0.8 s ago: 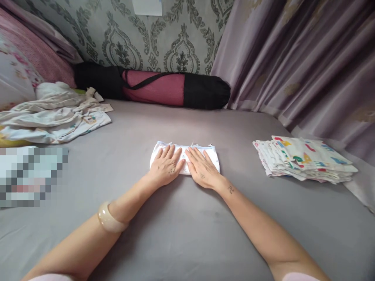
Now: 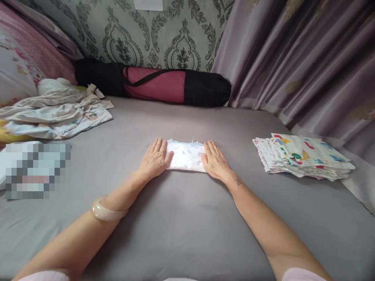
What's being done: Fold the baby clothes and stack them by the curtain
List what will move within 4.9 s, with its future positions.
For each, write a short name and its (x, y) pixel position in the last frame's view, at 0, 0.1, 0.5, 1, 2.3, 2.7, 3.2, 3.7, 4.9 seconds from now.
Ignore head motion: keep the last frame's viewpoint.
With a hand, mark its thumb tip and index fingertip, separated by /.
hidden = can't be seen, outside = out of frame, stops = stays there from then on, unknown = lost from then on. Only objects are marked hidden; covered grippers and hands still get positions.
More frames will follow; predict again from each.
folded white baby garment with blue trim: (186, 156) (185, 156) (185, 156) (188, 156) (185, 155) (186, 156) (186, 157) (186, 156) (192, 120)
left hand: (171, 152)/(165, 142) (169, 152)/(164, 142) (162, 154)/(164, 143) (179, 146)/(179, 138) (180, 152)/(177, 144) (172, 151)/(170, 140) (171, 150)/(171, 142) (169, 146)/(170, 142) (160, 121)/(161, 118)
right hand: (203, 154)/(205, 144) (202, 154)/(205, 144) (208, 157)/(207, 145) (199, 150)/(198, 140) (191, 154)/(191, 144) (201, 155)/(201, 144) (201, 154)/(199, 145) (207, 145)/(204, 146) (216, 131)/(214, 126)

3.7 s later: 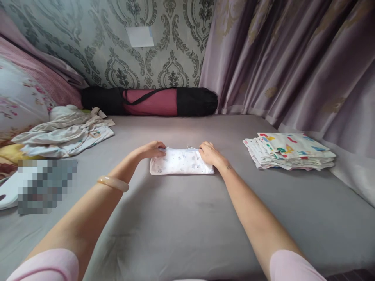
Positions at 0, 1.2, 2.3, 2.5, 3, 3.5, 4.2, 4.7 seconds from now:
folded white baby garment with blue trim: (182, 162) (182, 128) (181, 159) (180, 159) (179, 158) (180, 156) (180, 157) (182, 158)
left hand: (165, 153)/(166, 150) (155, 131)/(156, 128) (64, 188)/(54, 186) (75, 180)/(67, 179) (150, 161)/(150, 163) (176, 153)/(180, 145) (178, 154)/(181, 148) (183, 156)/(184, 149)
right hand: (201, 149)/(198, 150) (204, 134)/(203, 131) (200, 160)/(197, 159) (202, 157)/(200, 155) (201, 152)/(197, 153) (181, 153)/(180, 143) (182, 154)/(182, 145) (186, 155)/(187, 147)

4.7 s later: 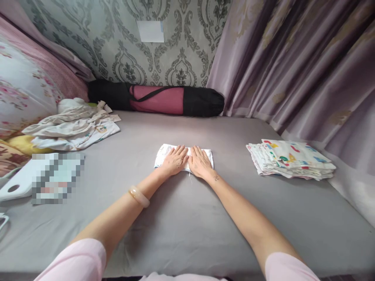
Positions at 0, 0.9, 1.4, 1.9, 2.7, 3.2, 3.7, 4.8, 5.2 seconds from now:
folded white baby garment with blue trim: (186, 159) (186, 160) (183, 158) (183, 160) (183, 159) (185, 160) (184, 160) (273, 151) (312, 151)
left hand: (187, 157)/(188, 150) (172, 155)/(169, 147) (161, 148)/(164, 144) (156, 145)/(160, 142) (156, 145)/(161, 143) (163, 153)/(160, 150) (164, 155)/(158, 159) (245, 138)/(240, 133) (282, 146)/(277, 137)
right hand: (190, 157)/(191, 148) (201, 159)/(204, 151) (180, 155)/(181, 146) (171, 152)/(173, 144) (160, 153)/(162, 144) (219, 155)/(215, 153) (210, 161)/(210, 160) (298, 154)/(290, 150) (343, 159)/(335, 147)

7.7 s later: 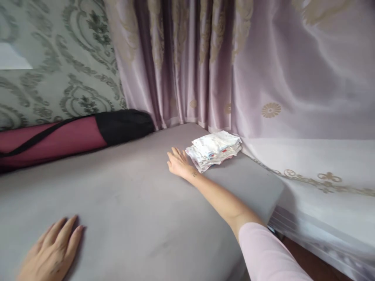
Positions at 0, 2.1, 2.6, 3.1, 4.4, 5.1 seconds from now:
pale pink long-sleeved baby shirt: hidden outside outside (7, 201) (90, 215) (73, 220)
right hand: (169, 162)/(168, 155) (114, 199)/(116, 187) (115, 199)/(117, 187) (114, 187)/(124, 168) (140, 175)/(128, 175) (126, 173)/(124, 172)

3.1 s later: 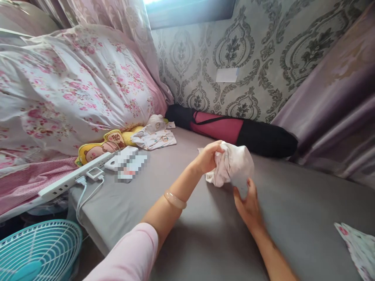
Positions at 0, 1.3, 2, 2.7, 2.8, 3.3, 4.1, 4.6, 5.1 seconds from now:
pale pink long-sleeved baby shirt: (230, 165) (229, 200) (230, 198) (228, 198) (229, 197) (232, 196) (240, 191) (247, 160) (256, 174)
right hand: (236, 188)/(247, 178) (280, 209)/(263, 195) (265, 193)/(260, 189) (257, 190)/(251, 183) (252, 189)/(250, 182) (257, 181)/(253, 184) (282, 174)/(279, 176) (318, 137)/(312, 133) (332, 164)/(316, 167)

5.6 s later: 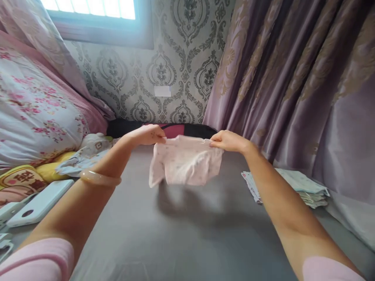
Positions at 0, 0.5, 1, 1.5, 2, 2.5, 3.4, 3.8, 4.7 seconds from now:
pale pink long-sleeved baby shirt: (187, 161) (192, 166) (188, 153) (188, 162) (183, 222) (181, 209) (181, 203) (179, 201) (185, 197)
left hand: (172, 142)/(166, 144) (177, 135)/(174, 138) (171, 126)/(172, 127) (150, 131)/(156, 124) (168, 175)/(160, 180) (166, 168)/(164, 172) (173, 164)/(171, 165) (173, 163)/(171, 164) (200, 173)/(203, 172)
right hand: (207, 150)/(206, 153) (206, 140)/(209, 145) (210, 129)/(209, 131) (228, 141)/(221, 134) (199, 174)/(200, 176) (194, 170)/(195, 172) (189, 164)/(189, 165) (190, 163)/(189, 163) (219, 196)/(223, 195)

